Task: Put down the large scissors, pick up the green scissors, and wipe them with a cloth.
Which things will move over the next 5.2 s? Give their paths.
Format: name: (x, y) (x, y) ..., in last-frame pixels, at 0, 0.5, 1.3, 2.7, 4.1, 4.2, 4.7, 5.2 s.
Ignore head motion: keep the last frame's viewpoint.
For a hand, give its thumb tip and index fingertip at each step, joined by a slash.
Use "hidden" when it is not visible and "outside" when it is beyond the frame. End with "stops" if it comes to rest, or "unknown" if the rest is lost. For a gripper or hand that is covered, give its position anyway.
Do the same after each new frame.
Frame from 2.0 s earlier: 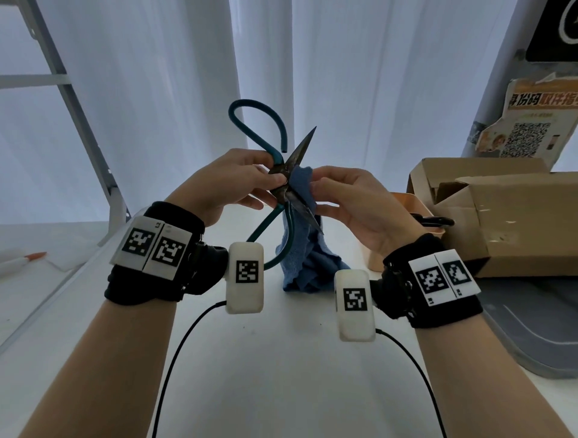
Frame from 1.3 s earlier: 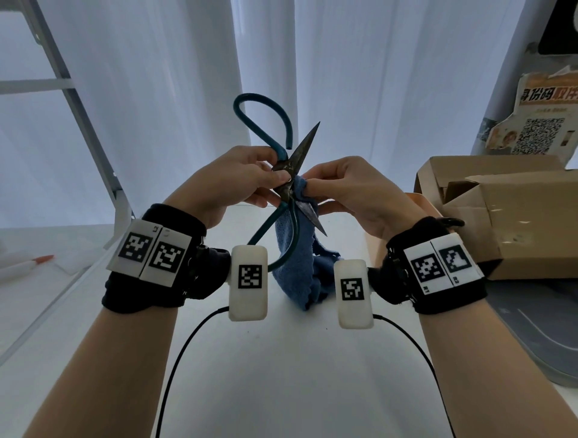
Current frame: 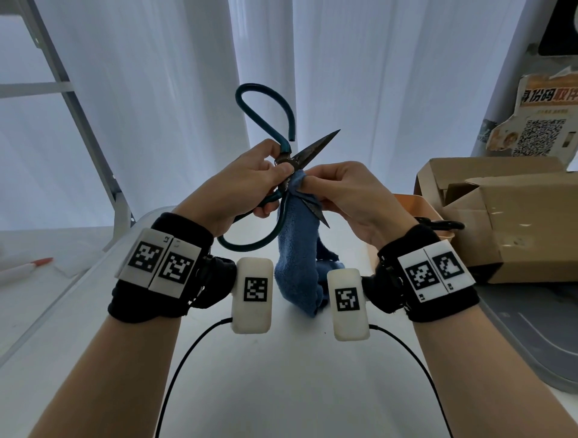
blue cloth: (301, 251) (300, 251) (306, 233) (304, 248) (299, 252) (298, 252) (304, 240) (296, 253)
right hand: (298, 183)/(294, 185) (295, 185)/(294, 186) (323, 158)/(312, 159) (297, 187)/(298, 170) (294, 191)/(289, 175) (299, 192)/(292, 173) (315, 174)/(304, 169) (300, 191)/(296, 174)

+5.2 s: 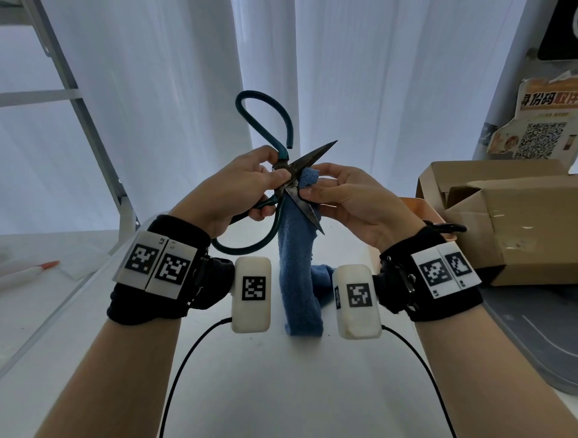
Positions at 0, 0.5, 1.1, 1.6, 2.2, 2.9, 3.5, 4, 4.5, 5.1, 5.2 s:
teal-handled scissors: (284, 174) (277, 173) (280, 174) (278, 176) (279, 178) (286, 178) (288, 307) (273, 316) (268, 311) (277, 317) (282, 317)
blue cloth: (300, 256) (304, 255) (301, 262) (301, 265) (301, 266) (307, 265) (309, 368) (304, 372) (299, 374) (307, 374) (308, 372)
left hand: (287, 170)/(287, 174) (282, 171)/(283, 174) (283, 171)/(285, 174) (282, 174)/(284, 178) (283, 177)/(285, 181) (290, 176)/(293, 184) (287, 306)/(291, 306) (274, 313)/(281, 314) (267, 308)/(276, 310) (277, 311)/(286, 316) (280, 312)/(289, 316)
right hand: (304, 195)/(299, 178) (311, 185)/(300, 178) (294, 193)/(300, 178) (297, 196)/(300, 178) (292, 199)/(301, 184) (299, 193)/(305, 197) (298, 333)/(299, 346) (289, 350)/(294, 358) (290, 357)/(291, 369) (294, 351)/(297, 362) (294, 349)/(296, 355)

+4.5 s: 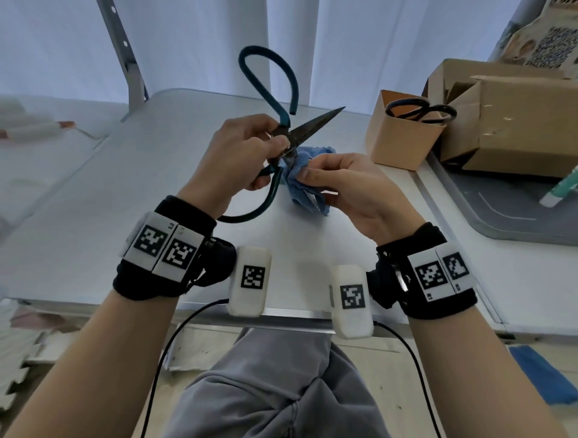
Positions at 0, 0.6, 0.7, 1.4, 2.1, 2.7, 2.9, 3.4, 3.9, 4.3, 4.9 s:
teal-handled scissors: (283, 141) (290, 145) (294, 146) (298, 145) (291, 143) (306, 147) (311, 151) (312, 144) (250, 107) (290, 135) (292, 134)
blue cloth: (303, 184) (309, 186) (309, 186) (315, 188) (326, 175) (323, 196) (323, 200) (320, 200) (312, 182) (305, 190) (303, 187)
left hand: (282, 138)/(289, 142) (291, 141)/(297, 145) (293, 141)/(299, 146) (296, 141)/(304, 146) (289, 143)/(295, 149) (310, 148)/(301, 153) (315, 156)/(300, 153) (313, 147)/(289, 150) (257, 105)/(258, 114) (296, 131)/(293, 139) (297, 128)/(293, 136)
right hand: (297, 174)/(298, 177) (301, 171)/(303, 175) (301, 170)/(302, 173) (301, 174)/(306, 176) (327, 153)/(315, 157) (328, 162)/(301, 162) (326, 168)/(302, 168) (313, 162)/(294, 161) (337, 150)/(320, 146) (308, 144)/(299, 144) (312, 149)/(302, 144)

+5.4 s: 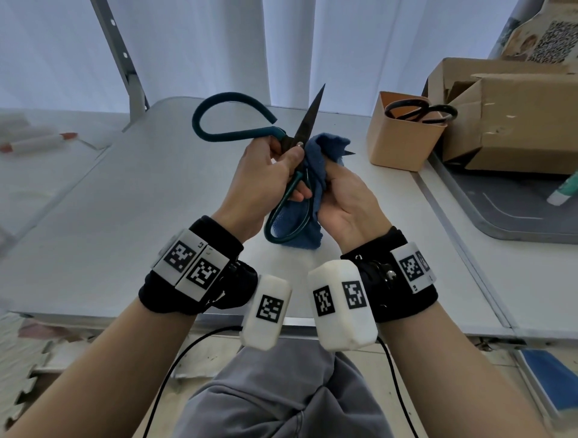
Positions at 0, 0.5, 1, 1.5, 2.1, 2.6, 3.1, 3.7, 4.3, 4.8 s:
teal-handled scissors: (292, 149) (297, 148) (300, 145) (300, 146) (299, 147) (299, 147) (295, 143) (294, 145) (297, 145) (297, 138)
blue cloth: (307, 194) (312, 190) (315, 186) (315, 187) (315, 185) (316, 185) (318, 186) (321, 187) (321, 186) (327, 183)
right hand: (307, 152)/(298, 153) (313, 163)/(303, 151) (314, 148)/(305, 145) (313, 157)/(306, 148) (317, 162)/(311, 147) (317, 164)/(311, 148) (324, 165)/(321, 149) (325, 161)/(319, 154) (325, 162)/(321, 154) (335, 152)/(330, 150)

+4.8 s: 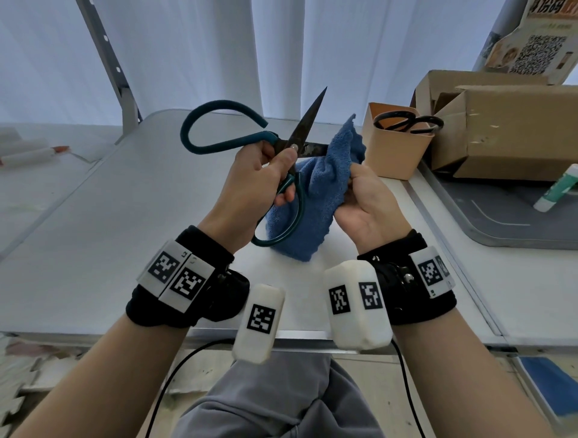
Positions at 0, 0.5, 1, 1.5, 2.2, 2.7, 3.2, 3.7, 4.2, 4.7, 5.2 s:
teal-handled scissors: (286, 151) (268, 143) (274, 144) (277, 147) (268, 148) (278, 155) (276, 152) (270, 146) (284, 151) (284, 156) (277, 153)
blue cloth: (318, 193) (321, 192) (314, 201) (310, 200) (306, 194) (306, 205) (309, 207) (310, 210) (313, 206) (316, 209) (317, 212)
left hand: (292, 149)/(288, 160) (274, 138)/(269, 146) (282, 140)/(271, 149) (284, 142)/(275, 148) (271, 145)/(263, 153) (282, 153)/(273, 157) (279, 150)/(272, 155) (271, 142)/(267, 147) (285, 148)/(281, 153) (285, 154)/(280, 161) (275, 149)/(273, 155)
right hand: (325, 163)/(320, 161) (312, 152)/(312, 147) (293, 163)/(293, 172) (297, 161)/(293, 174) (303, 142)/(295, 163) (291, 177)/(285, 172) (288, 167)/(281, 169) (290, 167)/(296, 182) (293, 158)/(289, 170) (303, 178)/(292, 175) (291, 168)/(297, 191)

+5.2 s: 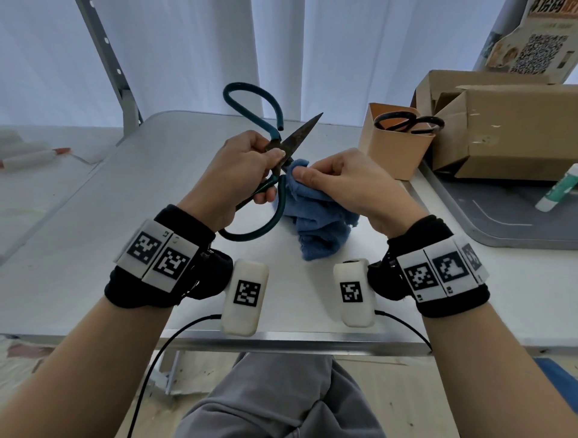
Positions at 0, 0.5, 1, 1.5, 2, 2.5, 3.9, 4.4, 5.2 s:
teal-handled scissors: (277, 154) (284, 155) (286, 155) (281, 146) (237, 132) (273, 145) (219, 108) (265, 128) (280, 137)
blue cloth: (318, 213) (319, 215) (319, 216) (317, 213) (323, 207) (308, 202) (315, 207) (305, 200) (305, 205)
left hand: (276, 151)/(274, 156) (282, 150)/(281, 157) (288, 149)/(286, 158) (282, 143)/(280, 149) (240, 128)/(239, 133) (275, 140)/(271, 144) (222, 103)/(220, 104) (270, 125)/(265, 124) (282, 135)/(278, 133)
right hand: (292, 170)/(298, 192) (289, 162)/(295, 186) (290, 163)/(296, 188) (295, 166)/(289, 182) (319, 148)/(318, 172) (285, 160)/(283, 166) (321, 161)/(311, 169) (299, 157)/(290, 153) (293, 165)/(288, 156)

